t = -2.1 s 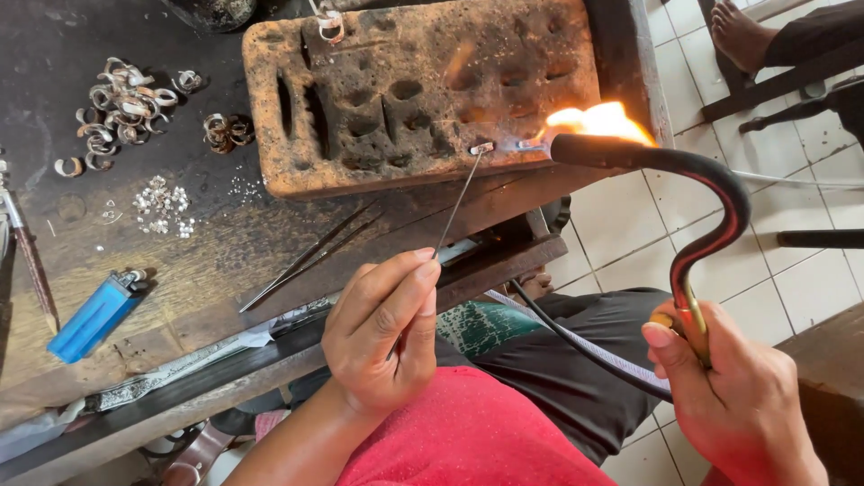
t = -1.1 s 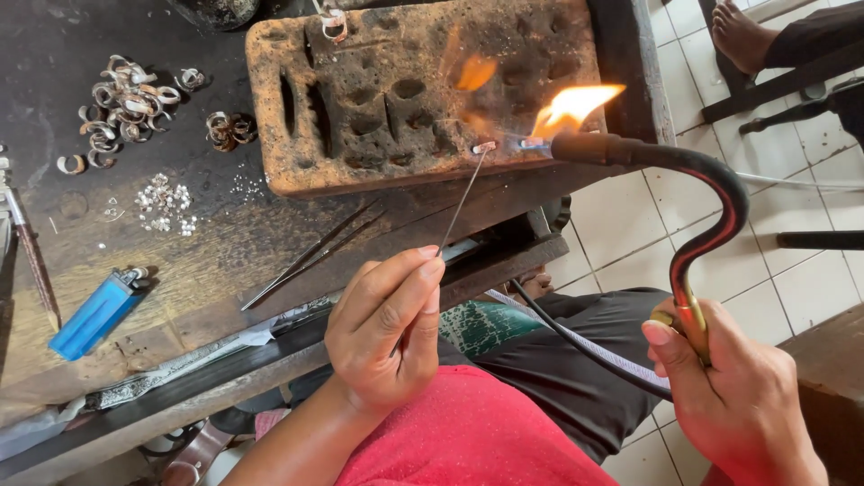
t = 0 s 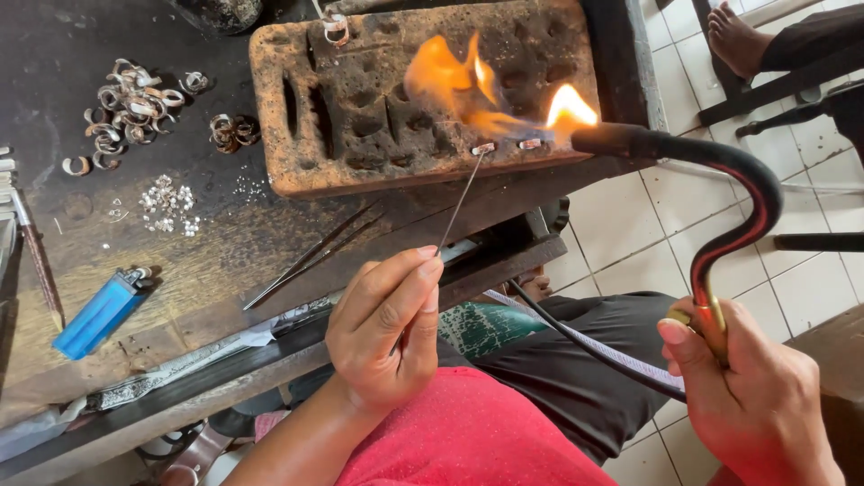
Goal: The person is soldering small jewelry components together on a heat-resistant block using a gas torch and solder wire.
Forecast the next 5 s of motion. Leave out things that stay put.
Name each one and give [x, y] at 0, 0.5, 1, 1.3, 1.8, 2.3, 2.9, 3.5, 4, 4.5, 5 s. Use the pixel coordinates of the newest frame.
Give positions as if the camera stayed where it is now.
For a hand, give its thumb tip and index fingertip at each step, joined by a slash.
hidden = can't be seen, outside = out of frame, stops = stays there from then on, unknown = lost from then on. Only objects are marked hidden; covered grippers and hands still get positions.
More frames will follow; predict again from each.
gas torch with curved neck: [767, 203] [735, 213] [728, 217] [721, 218] [731, 218] [725, 218] [763, 206] [745, 208] [720, 210] [747, 203] [725, 206]
right hand: [676, 331]/[683, 328] [667, 334]/[675, 331] [667, 339]/[674, 332] [665, 339]/[672, 335] [669, 339]/[678, 334] [667, 339]/[675, 335] [688, 330]/[696, 328] [701, 328]/[708, 333] [680, 333]/[687, 331] [685, 328]/[690, 332] [674, 332]/[681, 332]

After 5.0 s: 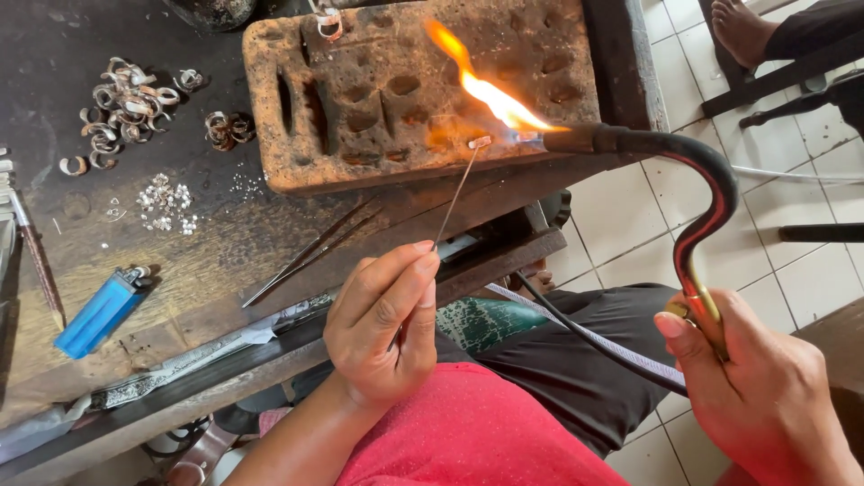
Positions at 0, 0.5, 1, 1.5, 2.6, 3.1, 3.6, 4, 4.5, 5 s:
gas torch with curved neck: [725, 197] [711, 202] [741, 191] [711, 194] [718, 201] [717, 201] [707, 205] [709, 206] [717, 206] [719, 204]
right hand: [674, 325]/[682, 325] [670, 325]/[691, 336] [675, 319]/[690, 323] [660, 323]/[677, 327] [664, 327]/[683, 337] [662, 328]/[676, 328] [657, 329]/[683, 342] [658, 330]/[675, 332] [659, 327]/[673, 327] [660, 327]/[672, 324]

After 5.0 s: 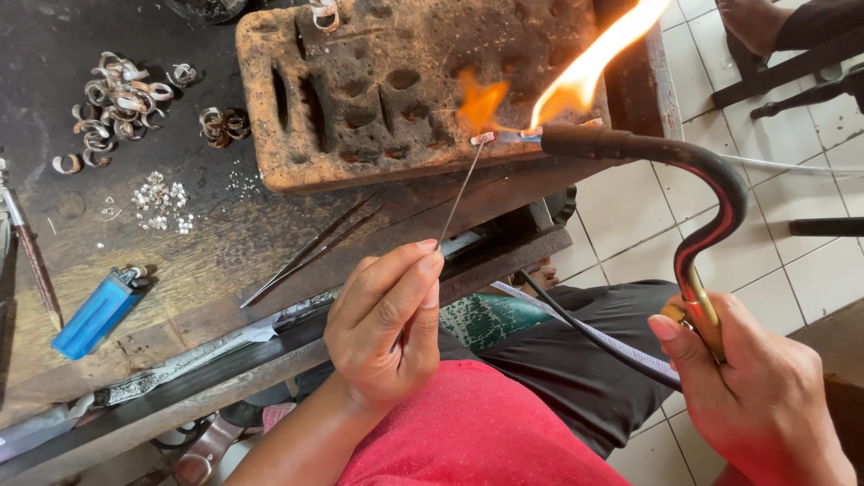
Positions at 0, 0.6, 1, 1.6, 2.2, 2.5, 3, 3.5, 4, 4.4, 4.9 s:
gas torch with curved neck: [733, 201] [747, 196] [728, 204] [843, 179] [720, 204] [715, 207] [721, 205] outside [827, 161] [780, 157] [779, 158]
thin metal soldering rod: [460, 193] [462, 192] [461, 193] [462, 193] [464, 194] [462, 194] [463, 193] [462, 194] [466, 193] [467, 189] [474, 169]
left hand: [430, 282]/[438, 263] [434, 282]/[437, 261] [431, 280]/[439, 262] [430, 283]/[439, 265] [432, 283]/[440, 264] [434, 282]/[438, 265] [432, 284]/[439, 262] [433, 286]/[437, 265] [438, 277]/[446, 256] [440, 270]/[445, 249] [441, 257]/[449, 233]
right hand: [668, 328]/[680, 324] [673, 327]/[687, 321] [665, 332]/[681, 330] [692, 318]/[703, 326] [661, 328]/[674, 333] [657, 329]/[669, 331] [660, 328]/[675, 330] [689, 312]/[697, 323] [671, 309]/[675, 316] [657, 308]/[665, 317] [658, 308]/[663, 311]

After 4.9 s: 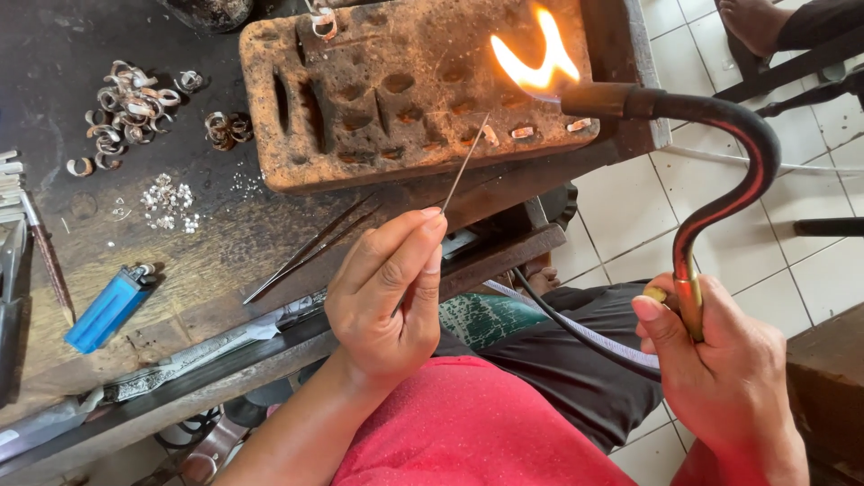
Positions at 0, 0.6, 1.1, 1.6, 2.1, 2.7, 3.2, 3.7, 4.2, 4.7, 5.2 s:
gas torch with curved neck: [764, 154] [761, 153] [739, 150] [792, 83] [715, 117] [714, 110] [727, 126] [824, 120] [829, 169] [772, 198] [770, 213]
thin metal soldering rod: [464, 165] [452, 200] [448, 213] [386, 267] [337, 265] [335, 256] [334, 253] [386, 249] [485, 192] stops
left hand: [434, 250]/[441, 226] [412, 281]/[419, 261] [406, 293]/[413, 274] [340, 339]/[348, 322] [283, 338]/[286, 324] [283, 324]/[287, 306] [284, 324]/[287, 306] [322, 328]/[335, 312] [442, 279]/[449, 257] [457, 280]/[465, 258] [459, 278]/[468, 260]
right hand: [649, 301]/[655, 305] [646, 298]/[654, 306] [631, 299]/[653, 317] [643, 262]/[645, 270] [631, 219]/[629, 231] [638, 204]/[625, 215] [639, 207]/[632, 201] [659, 285]/[657, 288] [675, 315]/[704, 316] [690, 319]/[697, 331] [695, 334]/[707, 334]

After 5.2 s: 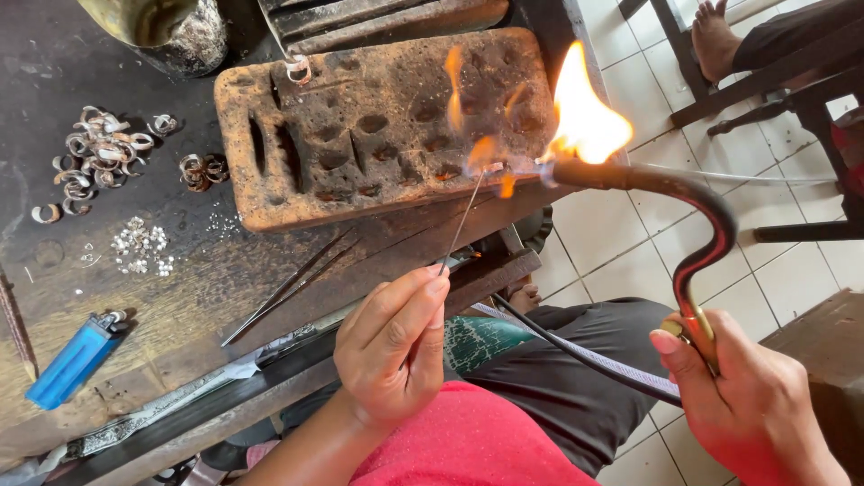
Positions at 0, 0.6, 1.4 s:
right hand: [668, 345]/[679, 344] [668, 349]/[685, 356] [672, 355]/[691, 363]

